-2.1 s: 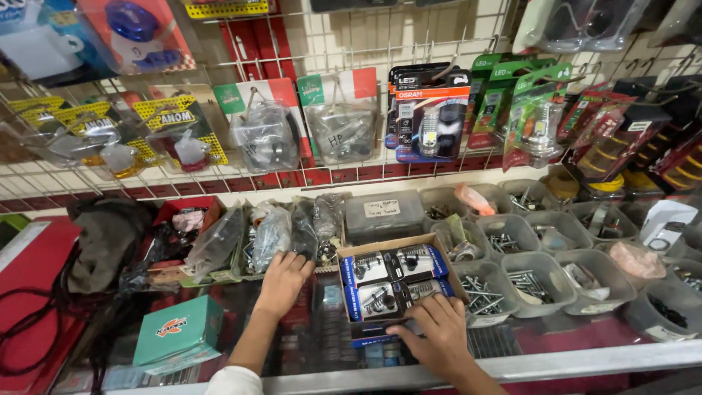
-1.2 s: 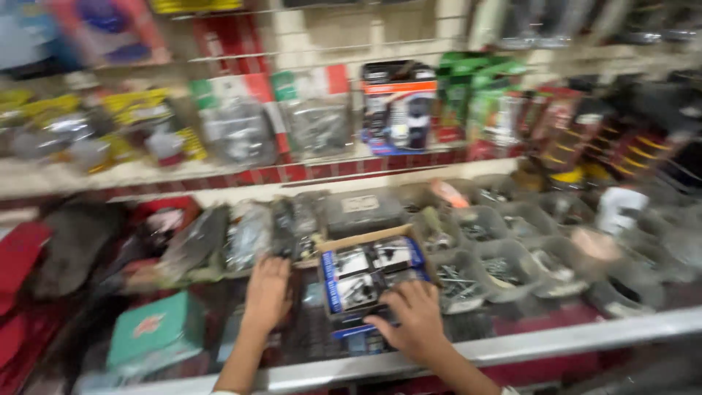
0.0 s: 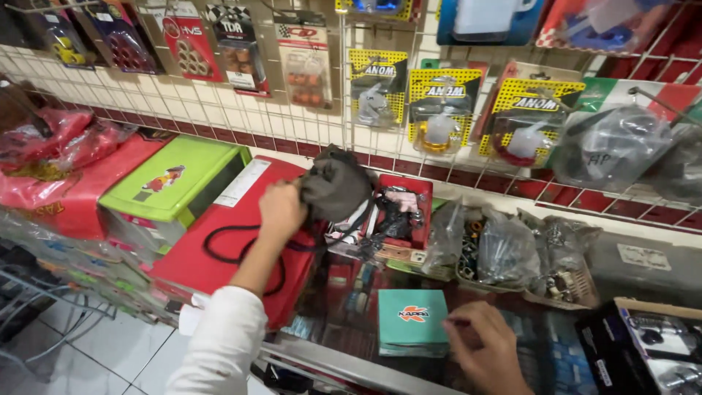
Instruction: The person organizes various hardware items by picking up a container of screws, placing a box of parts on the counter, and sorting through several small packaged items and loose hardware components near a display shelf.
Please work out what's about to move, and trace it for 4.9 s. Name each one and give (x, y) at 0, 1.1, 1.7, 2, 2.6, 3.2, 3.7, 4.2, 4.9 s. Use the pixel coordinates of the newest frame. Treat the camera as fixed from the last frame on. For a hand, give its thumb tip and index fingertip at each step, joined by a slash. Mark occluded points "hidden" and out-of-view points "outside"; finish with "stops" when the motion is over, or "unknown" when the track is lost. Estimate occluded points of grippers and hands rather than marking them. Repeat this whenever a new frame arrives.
open cardboard box of blue packaged parts: (656, 351) (656, 351) (656, 351) (656, 351) (656, 351) (656, 351) (656, 351) (656, 351) (679, 362)
grey drawstring bag with black cord: (335, 187) (291, 198) stops
red folder: (239, 239) (247, 262) (237, 267) (236, 255) stops
left hand: (296, 203)/(296, 186) (225, 265)/(158, 274) (221, 269)/(155, 276) (324, 249)/(314, 224) (352, 255)/(346, 237) (356, 252)/(348, 233) (357, 249)/(350, 231) (425, 271)/(421, 248) (588, 318)/(597, 308)
right hand: (445, 325)/(455, 318) (298, 302)/(301, 267) (302, 302)/(297, 285) (395, 250)/(395, 236) (409, 260)/(406, 237) (468, 276)/(470, 271) (469, 275)/(467, 270) (580, 342)/(593, 313) outside

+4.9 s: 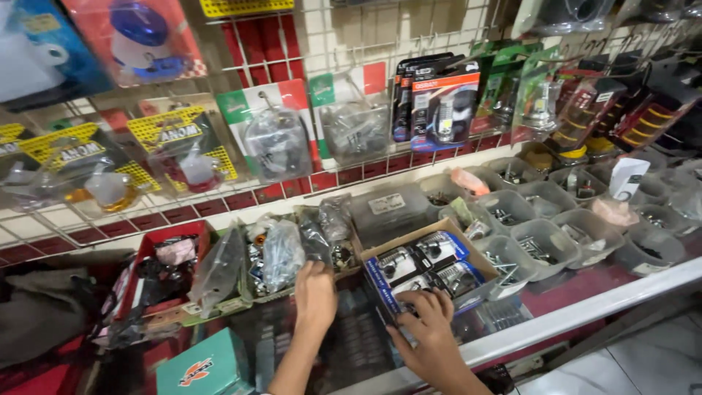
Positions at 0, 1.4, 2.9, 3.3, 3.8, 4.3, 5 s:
open cardboard box of blue packaged parts: (424, 274) (430, 254) (423, 251) (423, 251) (423, 251) (420, 246) (415, 250)
teal Kappa box: (201, 371) (201, 371) (308, 315) (361, 298) stops
left hand: (329, 288)/(331, 277) (428, 301)/(414, 261) (280, 345)/(267, 320) (335, 330)/(321, 301) (341, 333)/(325, 303) (340, 331)/(328, 302) (341, 356)/(331, 326)
right hand: (392, 330)/(399, 323) (486, 284)/(480, 267) (322, 343)/(330, 308) (383, 329)/(397, 295) (409, 316)/(438, 286) (404, 301)/(426, 279) (380, 350)/(395, 317)

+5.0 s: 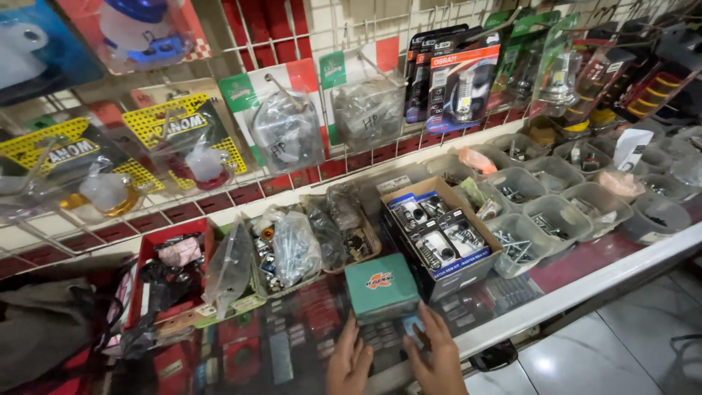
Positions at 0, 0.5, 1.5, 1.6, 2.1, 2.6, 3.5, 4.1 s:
left hand: (366, 346)/(351, 317) (385, 345)/(367, 307) outside outside unknown
right hand: (408, 338)/(421, 304) (396, 337)/(415, 298) outside outside unknown

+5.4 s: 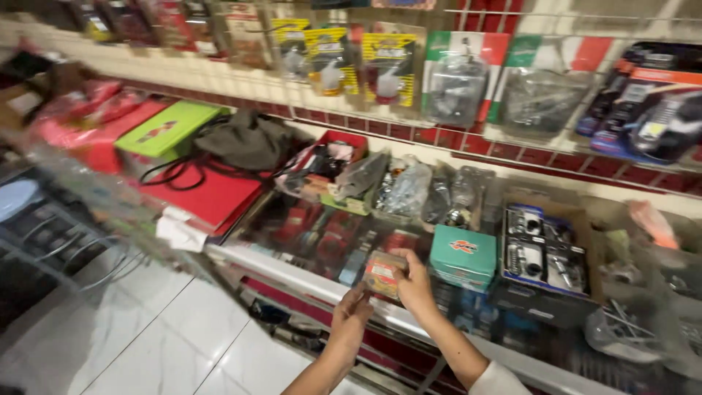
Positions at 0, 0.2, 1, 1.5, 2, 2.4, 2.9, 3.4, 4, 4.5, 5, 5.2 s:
small clear box with red label: (385, 273) (391, 273) (413, 248) (417, 245) hidden hidden hidden hidden hidden (428, 220) stops
small dark box with white and yellow label: hidden hidden hidden hidden hidden hidden hidden hidden outside (351, 248) (383, 227) (382, 217)
left hand: (370, 306)/(364, 282) (374, 307)/(372, 284) (397, 268)/(402, 251) (398, 266)/(402, 248) outside outside unknown
right hand: (393, 268)/(392, 252) (393, 269)/(396, 251) (410, 290)/(413, 258) (407, 288)/(411, 251) (221, 382)/(203, 366) outside unknown

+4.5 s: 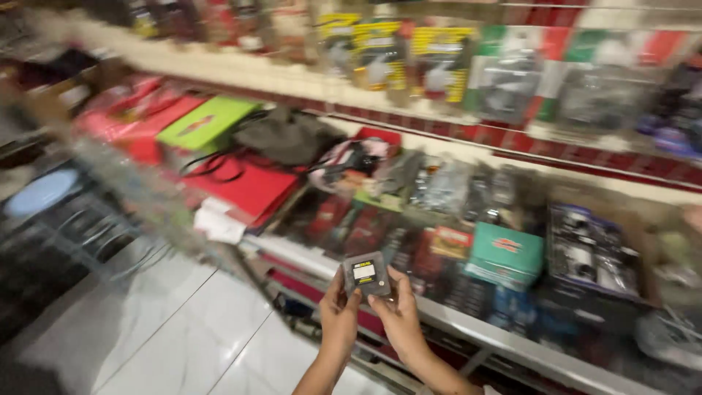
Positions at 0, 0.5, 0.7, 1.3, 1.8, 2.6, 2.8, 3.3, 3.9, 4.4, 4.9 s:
small dark box with white and yellow label: (365, 274) (402, 259) (405, 253) (413, 236) (412, 231) (430, 215) stops
small clear box with yellow insert and ring: hidden hidden hidden hidden hidden hidden hidden hidden outside outside (306, 254)
left hand: (358, 289)/(345, 266) (390, 265)/(385, 240) (384, 268)/(388, 253) (391, 241)/(395, 232) (392, 237)/(396, 229) (230, 372)/(225, 367) outside unknown
right hand: (371, 297)/(382, 269) (406, 281)/(421, 254) (403, 284)/(401, 260) (407, 265)/(403, 240) (409, 263)/(404, 233) (252, 352)/(251, 346) outside outside unknown

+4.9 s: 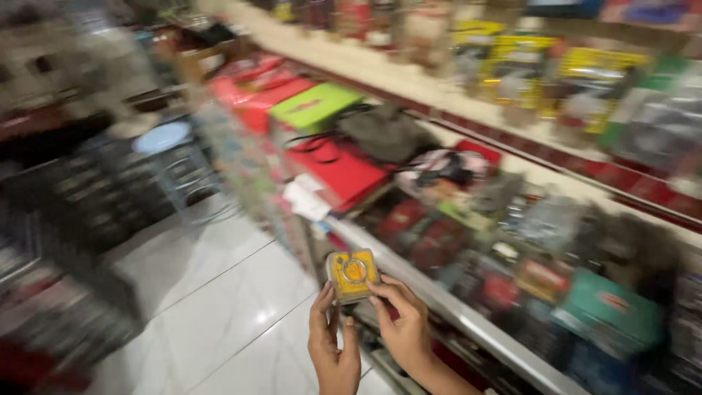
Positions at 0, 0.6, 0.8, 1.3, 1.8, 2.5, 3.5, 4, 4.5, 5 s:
small dark box with white and yellow label: (503, 253) (503, 253) (503, 253) (503, 253) (488, 254) (509, 243) stops
small clear box with yellow insert and ring: (353, 273) (521, 267) (511, 261) (456, 231) (460, 229) (474, 227) stops
flat translucent plastic case: hidden hidden hidden hidden hidden hidden hidden outside (345, 367) (583, 293)
left hand: (347, 319)/(331, 288) (490, 289)/(495, 263) (484, 285)/(487, 261) (437, 242)/(436, 230) (444, 238)/(442, 225) (332, 290)/(329, 283) unknown
right hand: (375, 298)/(371, 283) (518, 299)/(529, 281) (512, 293)/(522, 275) (457, 263)/(460, 239) (451, 271)/(458, 251) (363, 292)/(356, 280) outside outside (372, 386)/(367, 348) (592, 331)/(615, 299)

